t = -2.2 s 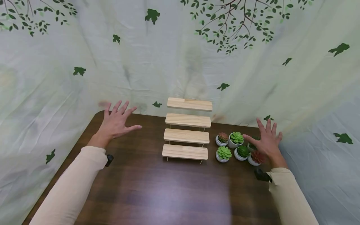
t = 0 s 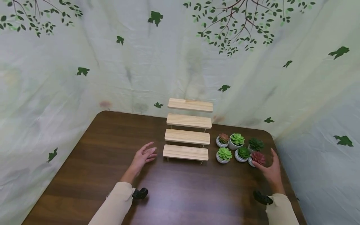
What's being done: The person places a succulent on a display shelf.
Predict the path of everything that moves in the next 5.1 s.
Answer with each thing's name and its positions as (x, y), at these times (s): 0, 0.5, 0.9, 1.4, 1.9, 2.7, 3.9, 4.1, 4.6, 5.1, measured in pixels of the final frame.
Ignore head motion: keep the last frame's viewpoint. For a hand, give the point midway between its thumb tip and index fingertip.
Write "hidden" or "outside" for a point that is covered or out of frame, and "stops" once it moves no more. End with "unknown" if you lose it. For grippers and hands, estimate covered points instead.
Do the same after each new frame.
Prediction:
red succulent in round white pot: (257, 159) (257, 159) (257, 160) (257, 160) (258, 160) (259, 146) (220, 112) (213, 109) (198, 100) (184, 99)
left hand: (149, 145) (156, 152) (159, 153) stops

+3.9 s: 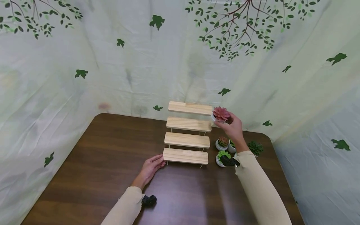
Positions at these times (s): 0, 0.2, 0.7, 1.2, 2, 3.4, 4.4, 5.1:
red succulent in round white pot: (220, 116) (213, 112) (198, 103) (185, 102) (175, 100) stops
right hand: (213, 116) (206, 113) (191, 105) (178, 103) (170, 102) (219, 130) (221, 157) (218, 158)

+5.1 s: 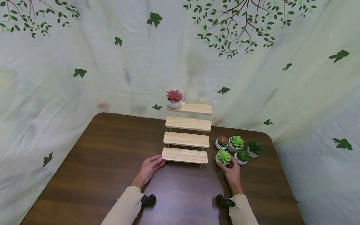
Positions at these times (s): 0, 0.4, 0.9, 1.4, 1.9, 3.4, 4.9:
light green succulent in ribbed white pot: (223, 158) (223, 158) (224, 157) (227, 143) (219, 128) (191, 101) (190, 101)
right hand: (217, 157) (216, 158) (218, 157) (221, 143) (214, 128) (186, 101) (222, 118)

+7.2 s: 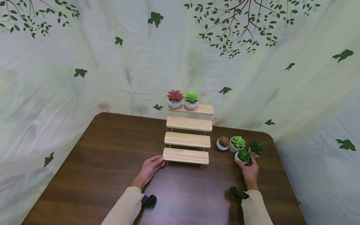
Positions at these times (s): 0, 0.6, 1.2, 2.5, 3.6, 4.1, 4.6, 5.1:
dark green succulent in round white pot: (242, 157) (244, 156) (244, 148) (224, 109) (207, 103) stops
right hand: (236, 156) (237, 155) (238, 146) (218, 109) (203, 104) (204, 104) (229, 115) (255, 135)

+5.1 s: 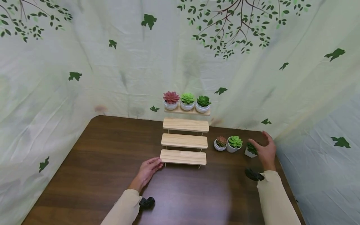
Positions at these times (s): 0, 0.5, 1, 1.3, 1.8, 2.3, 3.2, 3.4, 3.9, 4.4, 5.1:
dark green succulent in square white pot: (251, 150) (251, 150) (253, 149) (252, 149) (251, 150) (252, 150) (237, 134) (230, 131) (211, 124) (192, 119) (174, 118)
right hand: (251, 134) (253, 144) (252, 148) (250, 150) (247, 152) (248, 151) (233, 135) (226, 132) (207, 125) (189, 121) (172, 119)

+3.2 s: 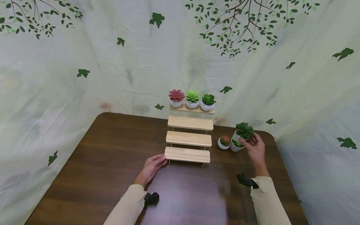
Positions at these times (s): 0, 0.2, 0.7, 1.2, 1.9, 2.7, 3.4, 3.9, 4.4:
dark green succulent in square white pot: (242, 133) (235, 130) (216, 122) (197, 117) (180, 116) (174, 116) stops
right hand: (238, 134) (231, 131) (212, 124) (194, 119) (177, 117) (172, 117) (183, 119) (202, 123) (225, 127)

